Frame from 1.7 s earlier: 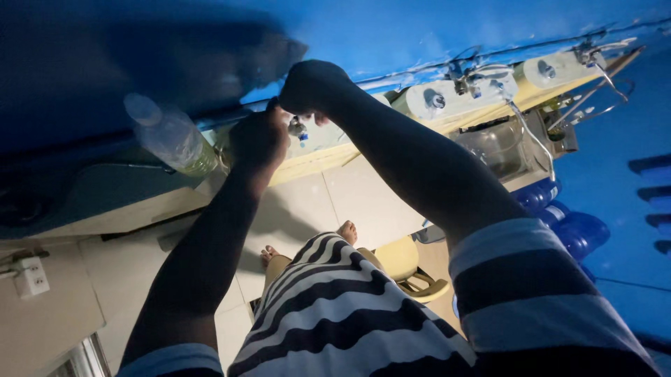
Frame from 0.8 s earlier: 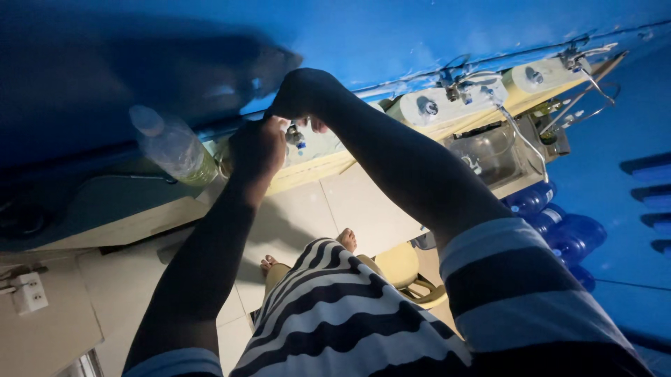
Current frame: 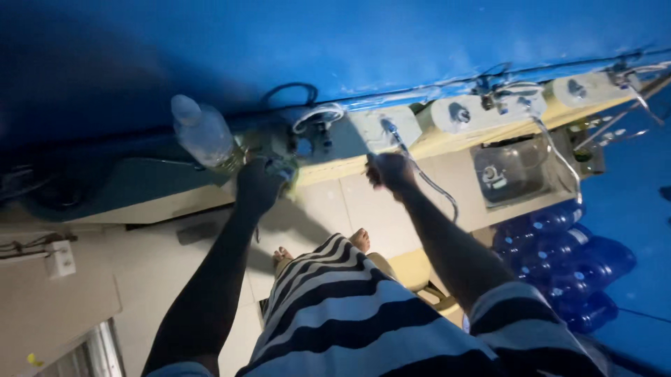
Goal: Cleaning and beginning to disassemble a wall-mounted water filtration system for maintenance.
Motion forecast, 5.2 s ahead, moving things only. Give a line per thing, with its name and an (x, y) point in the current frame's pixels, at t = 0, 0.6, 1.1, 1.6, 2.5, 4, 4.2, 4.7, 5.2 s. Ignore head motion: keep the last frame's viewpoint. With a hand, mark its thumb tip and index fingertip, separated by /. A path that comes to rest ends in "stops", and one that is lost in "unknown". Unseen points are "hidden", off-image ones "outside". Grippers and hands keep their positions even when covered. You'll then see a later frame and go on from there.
yellow-green scouring sponge: (285, 176) (280, 122) (307, 152) (307, 151) (316, 158) (313, 154) (307, 163) stops
white looped filter hose: (319, 111) (315, 108) (313, 118) (307, 116) (305, 118) (306, 117) (302, 117) (302, 119) (299, 123)
left hand: (283, 166)/(282, 159) (283, 130)/(278, 120) (307, 128)/(305, 122) (305, 132)/(302, 132) (307, 129)/(307, 137) (308, 130)/(306, 134) (299, 137)/(302, 138) (303, 139)/(307, 136) (308, 137)/(307, 136)
right hand: (367, 152)/(367, 162) (327, 111)/(318, 89) (323, 99)/(327, 108) (314, 100)/(316, 104) (304, 119)/(313, 118) (307, 115)/(314, 115) (310, 113)/(316, 116) (308, 115)/(317, 118) (303, 120)/(314, 123)

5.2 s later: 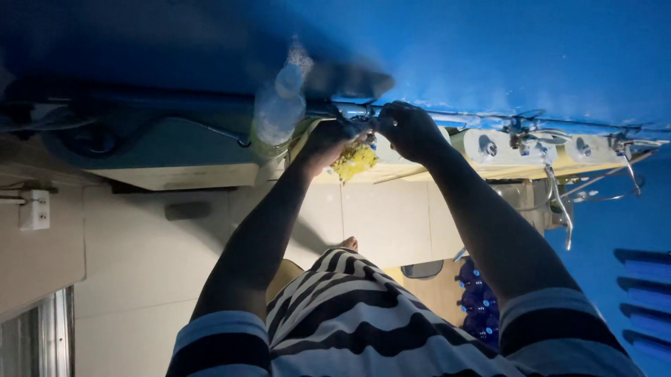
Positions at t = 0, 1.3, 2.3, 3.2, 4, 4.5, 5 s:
yellow-green scouring sponge: (355, 160) (350, 154) (352, 154) (353, 152) (350, 153) (352, 148) (322, 182)
white looped filter hose: (363, 124) (362, 122) (363, 121) (362, 115) (358, 113) (362, 114) (381, 109)
left hand: (362, 139)/(359, 138) (353, 129)/(345, 130) (351, 127)/(346, 131) (352, 128)/(350, 130) (343, 136)/(341, 150) (345, 136)/(342, 147) (328, 166)/(320, 155)
right hand: (373, 122)/(381, 127) (372, 124)/(382, 131) (372, 122)/(381, 127) (370, 115)/(375, 112) (368, 108)/(372, 115) (373, 109)/(373, 113) (382, 151)/(379, 144)

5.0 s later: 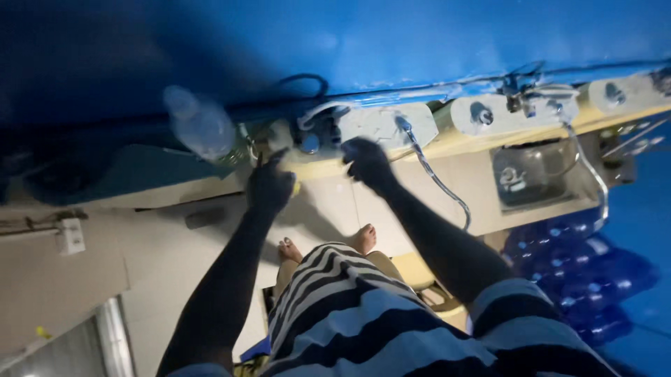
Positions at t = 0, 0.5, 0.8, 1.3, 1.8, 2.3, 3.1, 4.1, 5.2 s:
yellow-green scouring sponge: (292, 186) (274, 173) (276, 164) (270, 164) (266, 163) (265, 162) (265, 163) (292, 181) (313, 141)
left hand: (296, 169)/(287, 159) (287, 131)/(276, 131) (292, 128)/(284, 131) (300, 135)/(288, 128) (293, 137)/(290, 122) (294, 130)/(284, 119) (294, 134)/(284, 120) (299, 155)/(287, 137) (288, 140)/(279, 130)
right hand: (346, 146)/(344, 138) (305, 128)/(305, 133) (302, 131)/(306, 131) (313, 146)/(327, 141) (315, 126)/(336, 108) (307, 127)/(333, 107) (304, 130)/(333, 108) (305, 173)/(323, 157) (309, 133)/(337, 111)

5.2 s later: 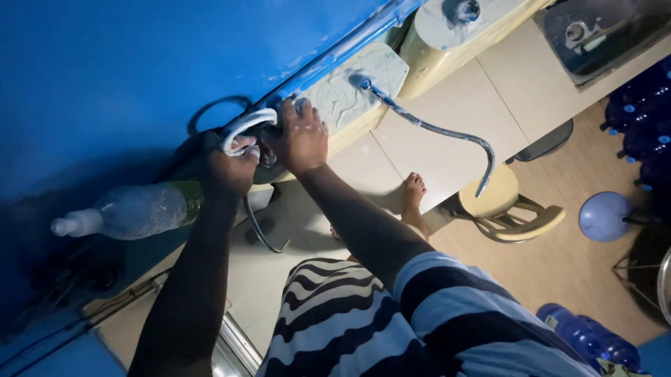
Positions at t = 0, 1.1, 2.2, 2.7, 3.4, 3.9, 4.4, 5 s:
yellow-green scouring sponge: (275, 147) (275, 145) (319, 141) (322, 142) (320, 144) (320, 138) stops
left hand: (264, 149)/(249, 145) (256, 148)/(238, 140) (279, 114)/(268, 111) (275, 124)/(254, 119) (282, 122)/(259, 118) (277, 120)/(276, 124) (268, 131)/(273, 139) (266, 126)/(268, 133)
right hand: (267, 141)/(284, 102) (265, 140)/(284, 102) (290, 140)/(292, 117) (282, 134)/(290, 127) (281, 127)/(283, 118) (312, 133)/(292, 126) (303, 134)/(288, 117) (304, 134)/(288, 120)

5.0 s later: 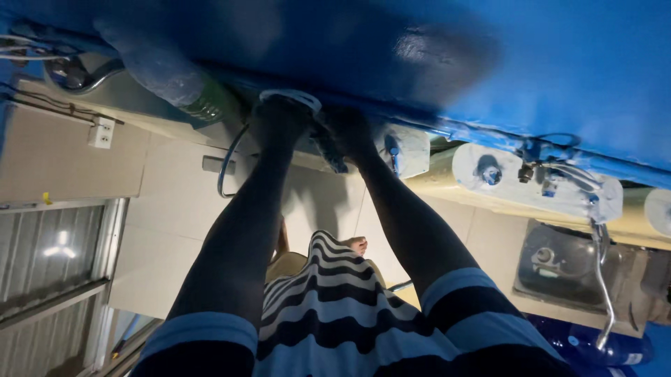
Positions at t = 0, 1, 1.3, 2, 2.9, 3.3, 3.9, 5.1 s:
left hand: (304, 106)/(300, 112) (300, 104)/(296, 112) (289, 110)/(285, 115) (306, 111)/(285, 108) (296, 116)/(285, 115) (301, 105)/(291, 109) (326, 112)/(316, 113) (263, 121)/(259, 103)
right hand: (323, 138)/(323, 118) (319, 134)/(322, 117) (322, 132)/(321, 113) (316, 114)/(316, 127) (319, 122)/(329, 108) (327, 114)/(338, 106) (333, 123)/(334, 114) (317, 119)/(318, 133)

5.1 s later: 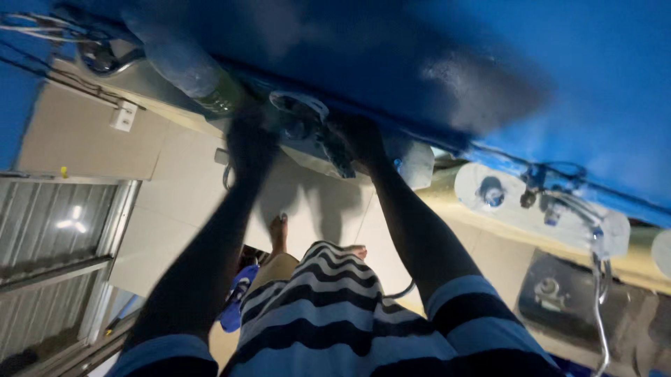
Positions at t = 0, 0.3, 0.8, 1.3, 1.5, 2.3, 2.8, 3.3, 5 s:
yellow-green scouring sponge: (338, 153) (349, 126) (336, 122) (335, 112) (312, 103) (326, 112) (358, 136) (316, 117) (313, 140)
white looped filter hose: (300, 98) (300, 98) (312, 104) (305, 97) (296, 97) (315, 96) (325, 106) (293, 90) (313, 103)
left hand: (272, 127)/(271, 110) (294, 107)/(286, 99) (298, 113)/(296, 107) (302, 114)/(296, 101) (313, 110)/(309, 97) (313, 104)/(313, 102) (314, 101)/(313, 99) (311, 86)/(305, 94) (316, 110)/(323, 97)
right hand: (324, 132)/(324, 145) (324, 98)/(347, 90) (334, 125)/(343, 108) (330, 123)/(343, 115) (305, 111)/(308, 98) (333, 111)/(332, 107) (363, 130)/(368, 124) (325, 107)/(327, 98) (317, 106)/(328, 106)

